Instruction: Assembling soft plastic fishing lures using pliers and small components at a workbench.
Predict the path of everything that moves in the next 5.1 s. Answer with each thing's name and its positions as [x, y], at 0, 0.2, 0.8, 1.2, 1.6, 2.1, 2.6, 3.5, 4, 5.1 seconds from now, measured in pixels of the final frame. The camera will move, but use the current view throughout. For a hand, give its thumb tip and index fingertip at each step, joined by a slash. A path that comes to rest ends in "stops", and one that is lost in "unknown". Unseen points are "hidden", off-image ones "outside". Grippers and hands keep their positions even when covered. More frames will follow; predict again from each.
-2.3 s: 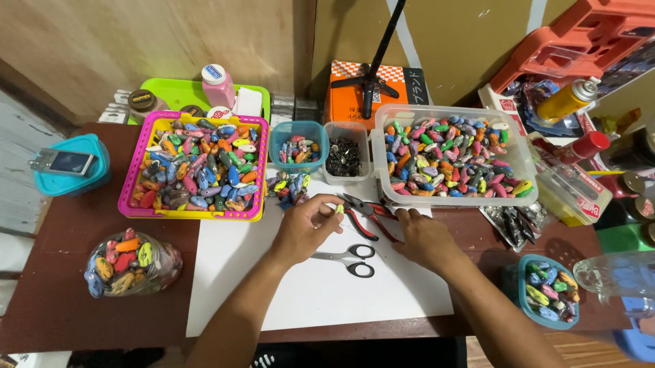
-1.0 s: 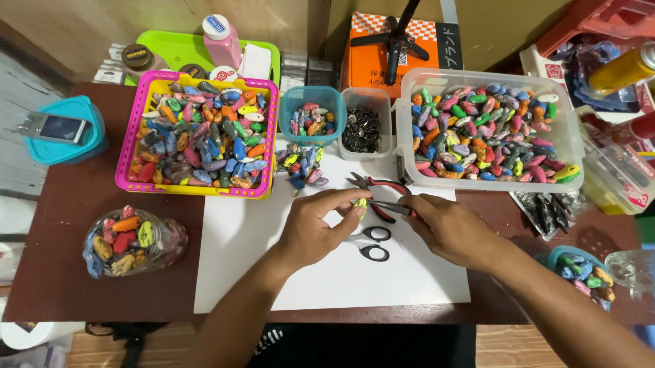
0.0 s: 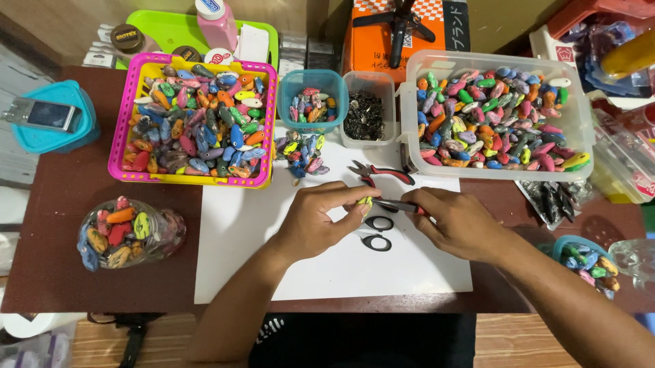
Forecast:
red-handled needle-nose pliers: [408, 208] [408, 211] [413, 213] [407, 194] [397, 184] [396, 186] [402, 187] stops
yellow soft plastic lure: [364, 201] [364, 205] [368, 211] [360, 193] [368, 192] [367, 187] [367, 184] [369, 187] [372, 188] [375, 188]
left hand: [365, 206]/[379, 190] [366, 209]/[380, 195] [368, 213]/[382, 203] [364, 201]/[373, 184] [367, 203]/[363, 192] [369, 200]/[369, 183] [364, 189]/[368, 179] [372, 195]/[375, 179] stops
right hand: [411, 213]/[407, 206] [409, 214]/[403, 209] [416, 216]/[413, 212] [416, 207]/[408, 190] [400, 197]/[407, 177] [397, 198]/[400, 178] [378, 195]/[376, 183] [378, 194]/[379, 182] [381, 192]/[381, 181] [373, 198]/[378, 181]

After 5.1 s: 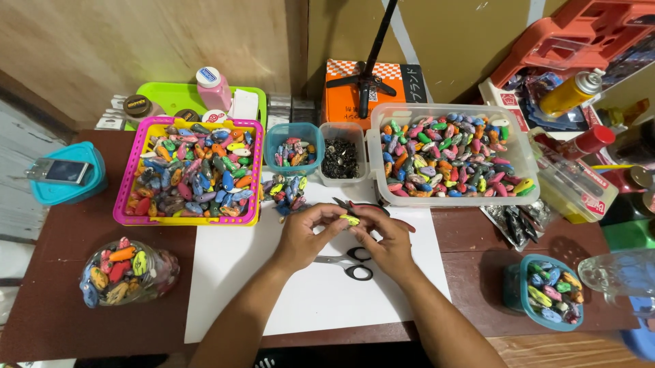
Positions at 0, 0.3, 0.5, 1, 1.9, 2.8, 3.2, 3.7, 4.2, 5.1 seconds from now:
yellow soft plastic lure: [350, 219] [347, 218] [349, 219] [350, 218] [346, 215] [336, 210] [330, 204] stops
left hand: [346, 222]/[346, 213] [343, 219]/[344, 211] [344, 220]/[344, 211] [344, 220]/[346, 210] [339, 217]/[346, 206] [343, 225]/[336, 199] [337, 217]/[329, 192] [331, 214]/[329, 190] stops

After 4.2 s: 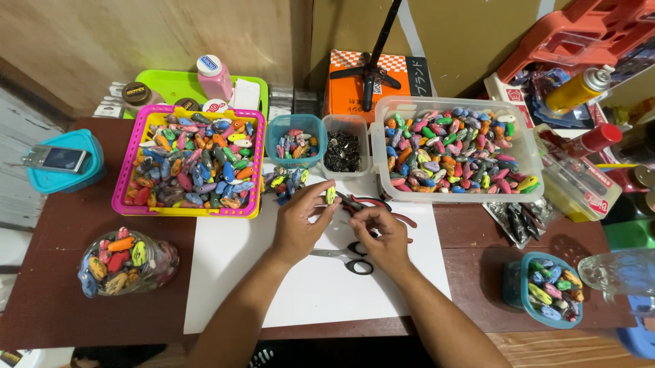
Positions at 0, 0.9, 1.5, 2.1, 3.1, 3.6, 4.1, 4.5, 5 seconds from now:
yellow soft plastic lure: [331, 194] [330, 196] [328, 196] [326, 197] [297, 178] [321, 184] stops
left hand: [332, 207]/[331, 182] [334, 209]/[331, 181] [333, 208]/[329, 182] [333, 210]/[328, 183] [290, 193]/[293, 169] [298, 191]/[292, 170] [326, 202]/[331, 193] [323, 195]/[321, 185] [341, 145]/[341, 149]
right hand: [351, 222]/[354, 217] [352, 222]/[356, 218] [353, 221]/[356, 217] [352, 222]/[357, 216] [352, 229]/[351, 220] [349, 230]/[346, 221] [347, 225]/[349, 223] [357, 225]/[355, 218] [366, 209]/[366, 207]

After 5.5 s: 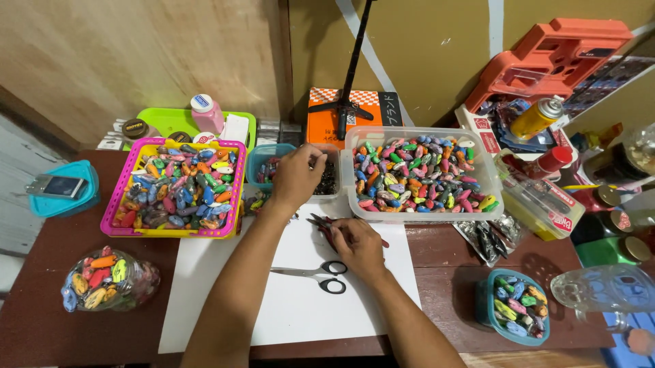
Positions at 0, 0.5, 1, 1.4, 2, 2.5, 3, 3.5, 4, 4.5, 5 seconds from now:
small metal lure hook with swivel: [313, 164] [321, 230] [320, 233] [295, 218] [301, 216] [300, 220] [302, 222] [306, 228] [313, 232] [319, 233] [319, 235]
left hand: [332, 156]/[326, 157] [319, 230]/[319, 226] [314, 233]/[317, 228] [290, 218]/[287, 210] [298, 216]/[292, 206] [299, 213]/[291, 204] [301, 214]/[294, 205] [306, 220]/[301, 212] [312, 223]/[306, 216] [320, 226]/[314, 220] [317, 228]/[318, 223]
right hand: [334, 228]/[334, 227] [321, 239]/[321, 226] [324, 239]/[326, 233] [328, 240]/[326, 230] [316, 247]/[320, 244] [320, 247]/[324, 244] [317, 245]/[325, 244] [327, 234]/[325, 230] [313, 246]/[316, 243] [319, 240]/[323, 240] [323, 239]/[324, 240]

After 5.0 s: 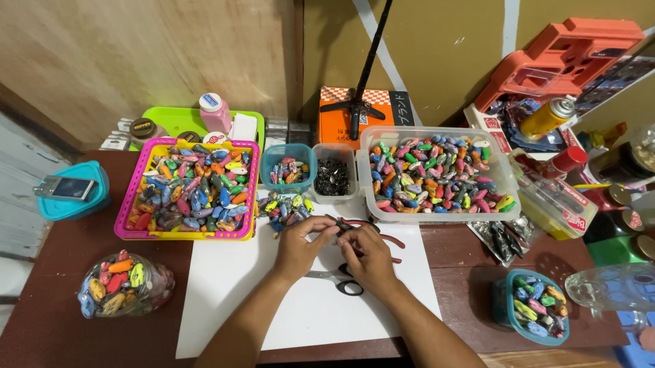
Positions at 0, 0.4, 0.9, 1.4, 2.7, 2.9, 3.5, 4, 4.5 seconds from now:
small metal lure hook with swivel: [337, 236] [322, 228] [322, 230] [328, 235] [335, 248] [334, 247] [332, 243] [339, 240] [341, 238]
left hand: [335, 229]/[336, 224] [323, 219]/[316, 211] [324, 220]/[327, 213] [327, 223]/[334, 218] [341, 241]/[339, 220] [339, 238]/[337, 232] [331, 233]/[333, 238] [337, 237]/[340, 241] [338, 240]/[335, 237]
right hand: [341, 240]/[342, 241] [363, 237]/[351, 229] [363, 239]/[347, 237] [369, 239]/[348, 240] [347, 239]/[337, 230] [346, 239]/[342, 230] stops

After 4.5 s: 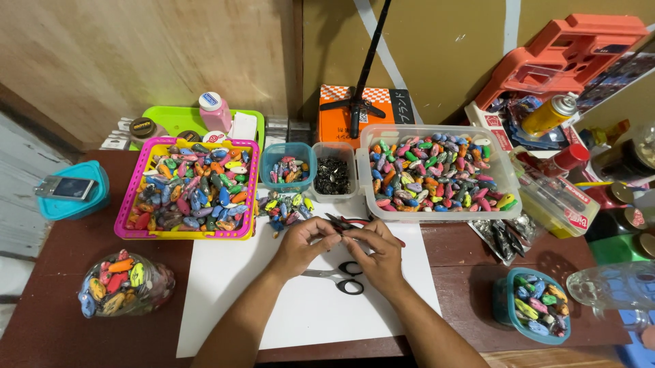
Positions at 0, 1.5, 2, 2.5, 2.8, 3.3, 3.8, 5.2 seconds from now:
left hand: [338, 239]/[335, 236] [320, 241]/[323, 242] [327, 242]/[330, 243] [331, 242]/[333, 242] [334, 239]/[337, 238] stops
right hand: [344, 239]/[342, 231] [359, 228]/[360, 226] [364, 226]/[365, 224] [365, 226]/[365, 223] [364, 225]/[365, 223] [365, 225]/[366, 223] [365, 225]/[367, 222] [415, 201]/[419, 181]

